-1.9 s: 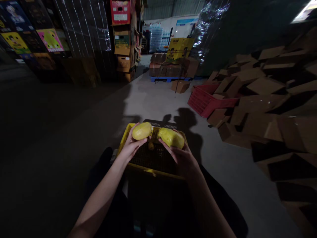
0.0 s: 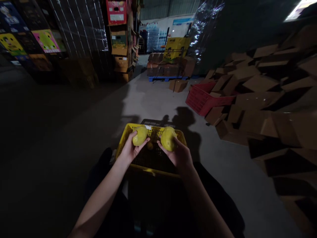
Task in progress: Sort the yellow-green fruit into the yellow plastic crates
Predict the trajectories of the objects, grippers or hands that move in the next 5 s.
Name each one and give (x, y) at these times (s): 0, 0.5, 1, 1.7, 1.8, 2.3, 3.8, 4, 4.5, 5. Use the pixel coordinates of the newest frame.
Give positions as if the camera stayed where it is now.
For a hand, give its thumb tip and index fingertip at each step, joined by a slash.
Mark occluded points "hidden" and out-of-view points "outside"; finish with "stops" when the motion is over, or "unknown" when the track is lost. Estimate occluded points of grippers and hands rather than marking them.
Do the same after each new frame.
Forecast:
smooth oval yellow fruit: (140, 136) (142, 135) (144, 135) (144, 136) (141, 134) (143, 135) (151, 137) (150, 140) (148, 140) (151, 137)
bumpy yellow-green fruit: (168, 138) (164, 139) (162, 140) (160, 142) (162, 140) (166, 140) (168, 141) (167, 143) (170, 147) (172, 143)
left hand: (137, 131)/(142, 131) (137, 131)/(146, 132) (138, 130)/(147, 132) (141, 131)/(145, 134) (144, 133)/(141, 131) (149, 140)/(140, 129) (147, 139)/(146, 131) (147, 136)/(151, 137) (143, 130)/(154, 135) (157, 148)/(152, 129)
right hand: (173, 137)/(170, 133) (172, 138)/(165, 135) (167, 137)/(159, 136) (165, 139)/(159, 137) (163, 140)/(163, 136) (159, 146)/(169, 135) (174, 145)/(175, 140) (172, 142)/(168, 140) (175, 137)/(165, 139) (165, 149)/(175, 136)

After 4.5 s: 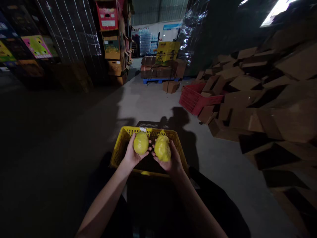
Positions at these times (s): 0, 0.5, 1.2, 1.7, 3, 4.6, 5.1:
smooth oval yellow fruit: (141, 143) (144, 140) (144, 146) (143, 146) (144, 114) (140, 120) (142, 120)
bumpy yellow-green fruit: (162, 148) (164, 144) (162, 148) (159, 148) (162, 117) (157, 126) (162, 121)
left hand: (136, 133)/(147, 137) (150, 151)/(144, 132) (142, 149)/(146, 142) (149, 152)/(143, 141) (152, 122)/(143, 107) (138, 112)/(142, 114) (138, 118)/(148, 118)
right hand: (167, 139)/(157, 140) (158, 151)/(167, 137) (162, 152)/(166, 141) (158, 153)/(162, 142) (155, 124)/(162, 110) (157, 122)/(159, 111) (162, 116)/(157, 120)

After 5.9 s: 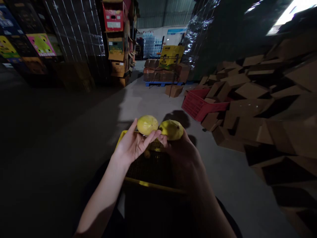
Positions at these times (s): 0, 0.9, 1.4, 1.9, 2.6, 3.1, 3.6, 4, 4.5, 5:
smooth oval yellow fruit: (147, 125) (150, 124) (151, 123) (144, 116) (134, 122) (142, 125) (144, 126) (142, 122) (136, 125) (143, 128)
bumpy yellow-green fruit: (171, 130) (178, 128) (176, 127) (173, 120) (174, 125) (171, 128) (169, 130) (171, 131) (167, 129) (165, 132)
left hand: (142, 118)/(152, 122) (158, 133)/(146, 116) (154, 132)/(145, 114) (136, 118)/(142, 115) (127, 116)/(144, 117) (136, 121)/(148, 117) (134, 119)/(149, 119) (135, 117)/(149, 120) (128, 119)/(136, 113) (138, 124)/(143, 115)
right hand: (177, 122)/(161, 127) (169, 132)/(182, 119) (172, 136)/(182, 124) (182, 125)/(169, 114) (184, 121)/(169, 121) unknown

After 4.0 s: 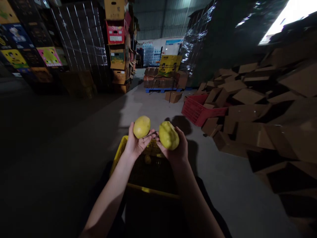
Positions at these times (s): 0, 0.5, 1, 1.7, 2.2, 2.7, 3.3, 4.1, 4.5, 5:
smooth oval yellow fruit: (142, 127) (136, 130) (143, 133) (143, 134) (145, 137) (146, 140) (170, 139) (166, 144) (167, 143) (158, 140)
bumpy yellow-green fruit: (168, 136) (165, 134) (163, 136) (165, 136) (155, 140) (147, 139) (139, 138) (137, 138) (140, 139) (145, 143)
left hand: (135, 122)/(149, 125) (129, 124)/(136, 119) (137, 129)/(142, 121) (138, 130)/(144, 124) (138, 133)/(145, 128) (138, 137)/(145, 131) (135, 130)/(139, 125) (134, 133)/(135, 126) (137, 133)/(139, 126) (141, 136)/(147, 131)
right hand: (175, 127)/(165, 127) (169, 128)/(164, 123) (170, 131)/(165, 125) (173, 130)/(167, 124) (157, 133)/(151, 127) (139, 144)/(147, 134) (176, 132)/(169, 129) (172, 136)/(165, 136) (173, 135)/(166, 135) (159, 136)/(155, 132)

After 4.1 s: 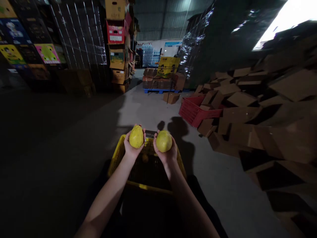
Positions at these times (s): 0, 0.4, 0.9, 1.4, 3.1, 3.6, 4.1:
smooth oval yellow fruit: (164, 141) (164, 141) (156, 138) hidden (147, 141) (136, 141) (130, 148)
bumpy yellow-green fruit: (136, 136) (139, 137) (144, 141) (142, 141) (166, 141) (167, 148) (158, 148)
left hand: (133, 131)/(135, 124) (136, 131)/(138, 124) (140, 135)/(145, 129) (138, 139)/(142, 133) (150, 145)/(147, 136) (131, 131)/(142, 135) (125, 136)/(135, 139)
right hand: (169, 134)/(163, 134) (170, 134)/(163, 134) (157, 134)/(153, 130) (137, 148)/(144, 133) (166, 139)/(167, 137) (170, 139)/(162, 141) (158, 142)/(154, 142)

